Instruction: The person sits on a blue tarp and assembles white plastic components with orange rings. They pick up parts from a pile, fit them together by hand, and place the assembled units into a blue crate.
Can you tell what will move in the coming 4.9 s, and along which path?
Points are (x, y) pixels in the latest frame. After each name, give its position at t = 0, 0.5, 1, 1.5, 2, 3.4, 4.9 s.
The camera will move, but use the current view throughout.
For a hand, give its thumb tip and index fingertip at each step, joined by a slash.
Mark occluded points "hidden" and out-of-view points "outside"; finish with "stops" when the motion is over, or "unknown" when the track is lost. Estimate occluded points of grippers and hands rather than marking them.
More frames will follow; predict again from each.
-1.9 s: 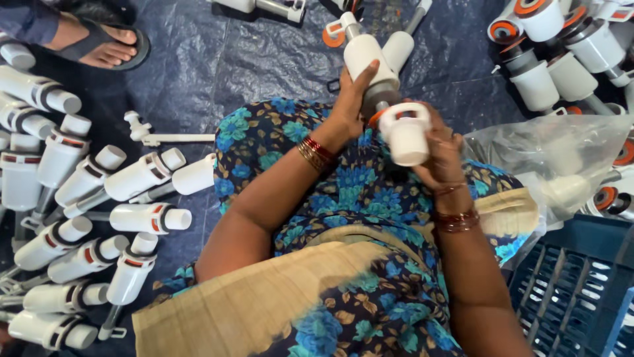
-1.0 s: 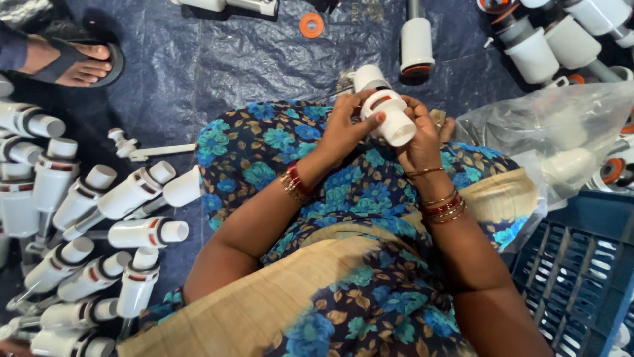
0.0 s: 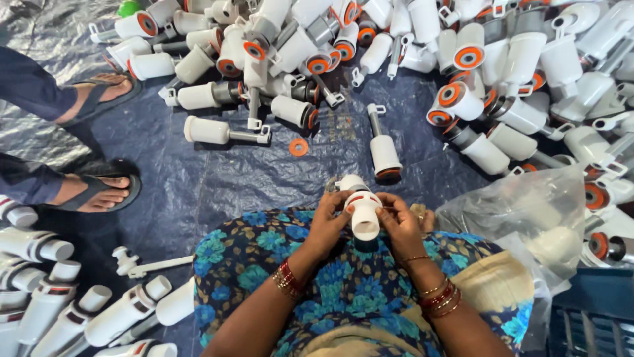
white flush valve body with grey stem and orange seal: (353, 188) (355, 193) (356, 199) (358, 189) (353, 179) (375, 180) (380, 261)
white slotted threaded valve base: (364, 215) (363, 225) (362, 239) (368, 219) (357, 215) (335, 229) (333, 231)
left hand: (354, 206)/(354, 195) (354, 215)/(355, 201) (356, 228)/(356, 213) (355, 219)/(352, 205) (342, 212)/(341, 198) (322, 257)/(330, 199) (346, 237)/(354, 211)
right hand: (378, 208)/(376, 196) (374, 215)/(373, 206) (366, 227)/(367, 216) (386, 212)/(380, 202) (372, 216)/(369, 203) (374, 232)/(405, 191) (381, 281)/(394, 240)

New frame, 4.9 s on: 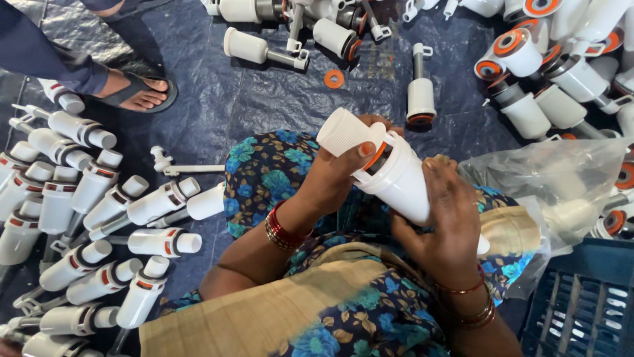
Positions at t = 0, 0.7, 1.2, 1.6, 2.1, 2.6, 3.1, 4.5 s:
white flush valve body with grey stem and orange seal: (403, 185) (390, 183) (396, 193) (387, 188) (474, 221) (544, 313) (438, 166) (398, 222)
white slotted threaded valve base: (355, 142) (355, 140) (370, 142) (353, 144) (456, 169) (550, 271) (405, 156) (368, 222)
left hand: (370, 147)/(384, 124) (366, 132)/(371, 120) (373, 139)/(384, 121) (372, 156)/(367, 123) (483, 197)/(473, 150) (546, 297)/(575, 271) (426, 169)/(414, 136) (391, 236)/(393, 217)
right hand: (398, 212)/(427, 162) (364, 201)/(411, 153) (371, 210)/(407, 154) (360, 207)/(401, 147) (431, 227)/(501, 194) (472, 292)/(541, 274) (401, 174)/(439, 134) (374, 212)/(393, 196)

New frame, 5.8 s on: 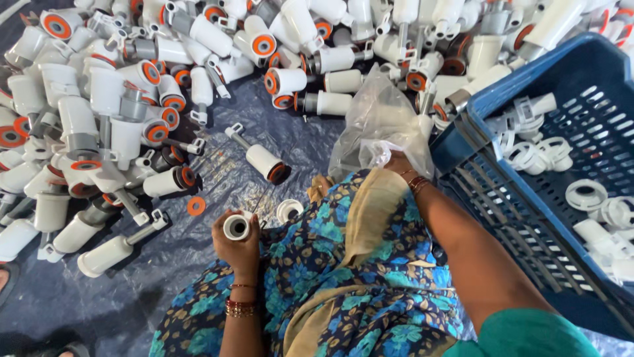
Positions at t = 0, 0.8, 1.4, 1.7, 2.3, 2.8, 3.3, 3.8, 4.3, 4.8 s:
white flush valve body with grey stem and orange seal: (239, 228) (247, 224) (269, 205) (265, 201) (246, 199) (200, 230) outside outside stops
white slotted threaded valve base: (237, 227) (246, 226) (274, 198) (271, 194) (257, 190) (210, 225) outside outside stops
black rubber washer: hidden hidden (263, 202) (259, 197) (250, 200) (201, 236) hidden hidden hidden hidden
left hand: (255, 215)/(232, 213) (266, 217)/(242, 213) (246, 214)/(252, 188) (249, 201)/(249, 189) (230, 206)/(234, 188) (215, 222)/(184, 223) outside (264, 219)/(254, 213) (268, 216)/(240, 205) (274, 215)/(248, 203)
right hand: (362, 161)/(363, 146) (414, 184)/(416, 178) (262, 195)/(260, 184) (260, 186)/(257, 182) (256, 203)/(252, 183) (285, 167)/(284, 153) (275, 168)/(274, 150) (266, 175)/(278, 151) (262, 186)/(250, 158) (262, 172)/(260, 168)

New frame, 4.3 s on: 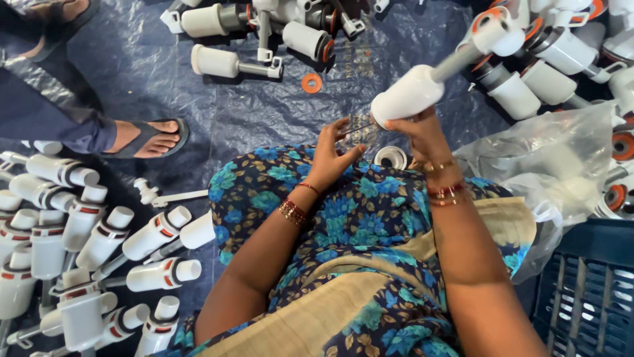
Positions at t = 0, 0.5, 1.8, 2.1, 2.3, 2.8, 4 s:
white flush valve body with grey stem and orange seal: (411, 94) (407, 107) (341, 113) (342, 112) (343, 112) (352, 112) (362, 116)
white slotted threaded valve base: hidden hidden hidden hidden (510, 129) (389, 146) (366, 145)
left hand: (363, 151)/(345, 120) (370, 156)/(357, 125) (332, 114)/(331, 120) (336, 113)/(333, 119) (338, 114)/(333, 118) (354, 126)/(350, 116) (354, 134)/(361, 128)
right hand: (387, 123)/(398, 87) (401, 110)/(395, 102) unknown

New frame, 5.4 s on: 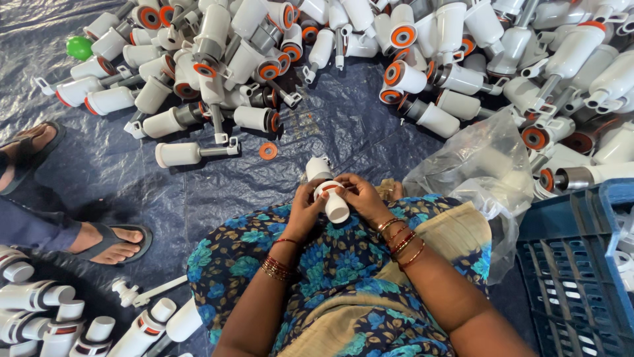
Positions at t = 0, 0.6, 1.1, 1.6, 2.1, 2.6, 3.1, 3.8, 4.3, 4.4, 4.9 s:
white slotted threaded valve base: (333, 202) (329, 206) (336, 203) (338, 189) (336, 186) (336, 181) (331, 180) stops
left hand: (327, 191)/(323, 180) (326, 194)/(323, 184) (334, 189)/(330, 180) (334, 179)/(329, 172) (328, 174)/(325, 170) (343, 185)/(327, 163) (342, 187)/(320, 164) stops
right hand: (333, 185)/(330, 177) (328, 194)/(329, 182) (336, 191)/(336, 180) (342, 178)/(341, 170) (341, 175)/(340, 167) (345, 170)/(344, 166) (343, 177)/(340, 162) (334, 194)/(336, 164) stops

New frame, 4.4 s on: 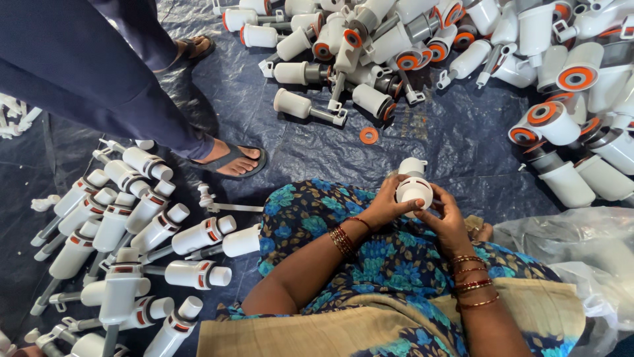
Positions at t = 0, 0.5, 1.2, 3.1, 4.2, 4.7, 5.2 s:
white slotted threaded valve base: (413, 195) (413, 195) (400, 181) (389, 192) stops
left hand: (424, 203)/(408, 176) (423, 204)/(408, 176) (399, 172)/(398, 165) (385, 183)/(386, 178) stops
right hand: (417, 212)/(430, 185) (416, 210)/(426, 184) (440, 227)/(449, 230) unknown

